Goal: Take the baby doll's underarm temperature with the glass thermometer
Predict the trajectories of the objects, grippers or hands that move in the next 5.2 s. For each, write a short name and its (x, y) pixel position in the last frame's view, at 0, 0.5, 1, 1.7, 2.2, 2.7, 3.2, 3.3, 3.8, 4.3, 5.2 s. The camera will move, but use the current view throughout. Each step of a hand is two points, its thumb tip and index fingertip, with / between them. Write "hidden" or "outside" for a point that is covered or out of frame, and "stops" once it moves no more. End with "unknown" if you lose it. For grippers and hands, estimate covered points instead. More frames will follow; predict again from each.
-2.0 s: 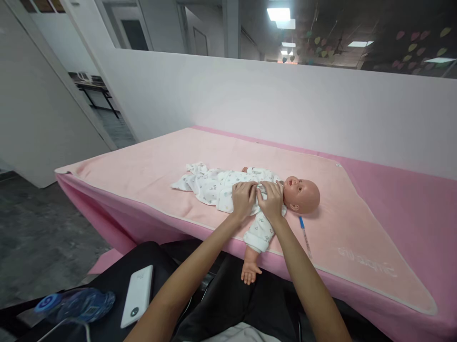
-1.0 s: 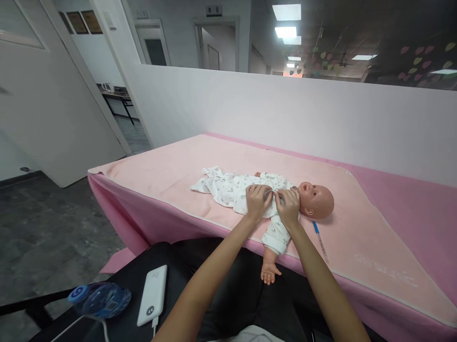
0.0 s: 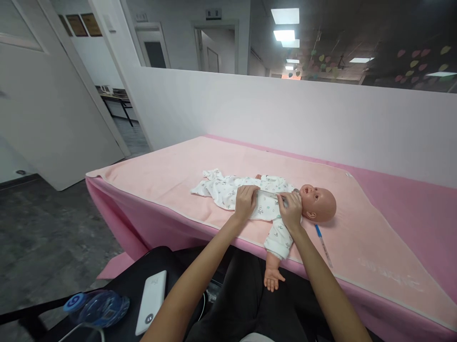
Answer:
left hand: (255, 191)/(259, 191) (259, 194)/(260, 194) (258, 193)/(260, 194) (258, 193)/(259, 193) (253, 192)/(255, 193) (245, 191)/(249, 195) (262, 178)/(266, 176) (267, 179)/(270, 177) (283, 196)/(283, 195) (270, 176)/(268, 178) (279, 164)/(284, 168)
right hand: (280, 196)/(278, 198) (279, 196)/(278, 198) (280, 196)/(278, 198) (280, 196)/(277, 198) (280, 196)/(277, 198) (281, 196)/(278, 197) (300, 216)/(291, 212) (304, 220)/(295, 217) (325, 260)/(321, 254) (327, 261)/(325, 257) unknown

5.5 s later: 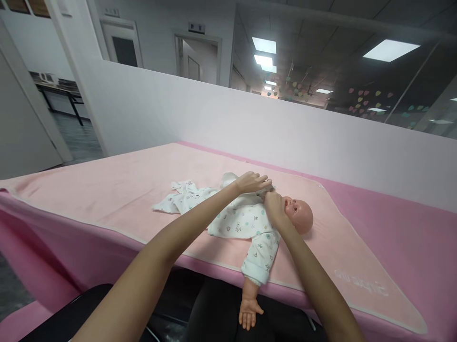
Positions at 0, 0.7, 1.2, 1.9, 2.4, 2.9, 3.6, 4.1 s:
left hand: (263, 181)/(265, 185) (232, 206)/(241, 206) (248, 184)/(254, 179) (248, 195)/(246, 197) (249, 195)/(247, 197) (250, 195)/(246, 198) (268, 196)/(269, 197) (269, 194)/(264, 203)

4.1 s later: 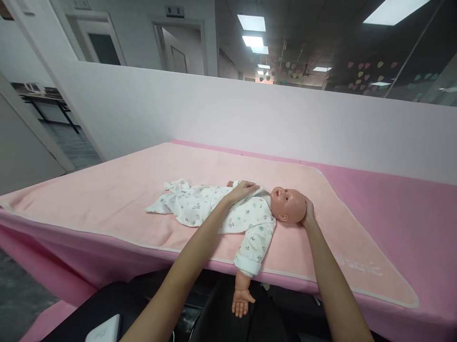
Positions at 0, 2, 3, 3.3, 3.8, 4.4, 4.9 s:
glass thermometer with blue end: hidden (258, 140) (289, 217) (302, 245) (297, 243) stops
left hand: (261, 187)/(257, 196) (252, 179)/(248, 186) unknown
right hand: (299, 194)/(287, 193) (282, 143)/(283, 138) (312, 226)/(312, 223) (318, 255)/(317, 254) (260, 200)/(257, 193) (265, 202)/(259, 195) (265, 199)/(262, 194)

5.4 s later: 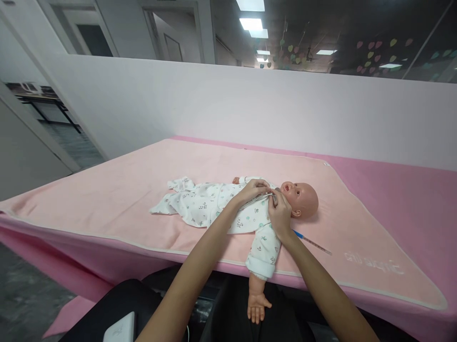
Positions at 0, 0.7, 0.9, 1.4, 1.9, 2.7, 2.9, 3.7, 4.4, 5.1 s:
left hand: (271, 190)/(270, 192) (273, 190)/(271, 192) (273, 189)/(271, 192) (272, 188)/(271, 191) (266, 185)/(269, 184) (270, 201)/(275, 195) (271, 201)/(274, 194) (271, 193)/(270, 198) (267, 191)/(266, 198) (269, 196)/(267, 201)

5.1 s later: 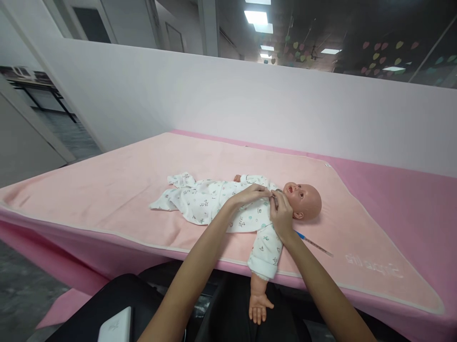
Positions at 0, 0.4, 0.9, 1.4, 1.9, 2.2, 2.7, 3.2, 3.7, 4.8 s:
left hand: (271, 195)/(269, 201) (271, 193)/(270, 199) (269, 194)/(272, 198) (271, 196)/(269, 198) (249, 200)/(252, 192) (246, 199)/(252, 193) (246, 200)/(252, 193) (252, 199)/(253, 196) stops
right hand: (273, 198)/(269, 194) (273, 198)/(272, 191) (275, 199)/(271, 191) (276, 198)/(274, 190) (266, 198)/(259, 196) (262, 200)/(256, 201) (257, 199)/(255, 198) stops

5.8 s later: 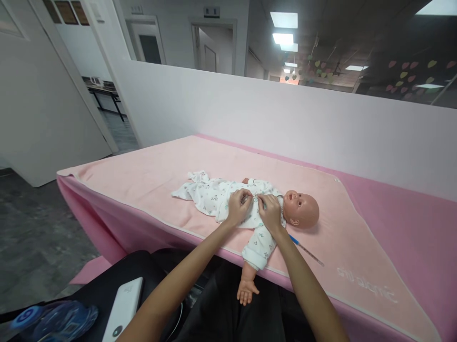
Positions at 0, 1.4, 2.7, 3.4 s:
left hand: (250, 196)/(251, 198) (238, 195)/(241, 194) (239, 202)/(242, 194) (242, 202)/(245, 198)
right hand: (260, 199)/(256, 198) (257, 200)/(253, 199) (244, 203)/(245, 203) (247, 200)/(245, 201)

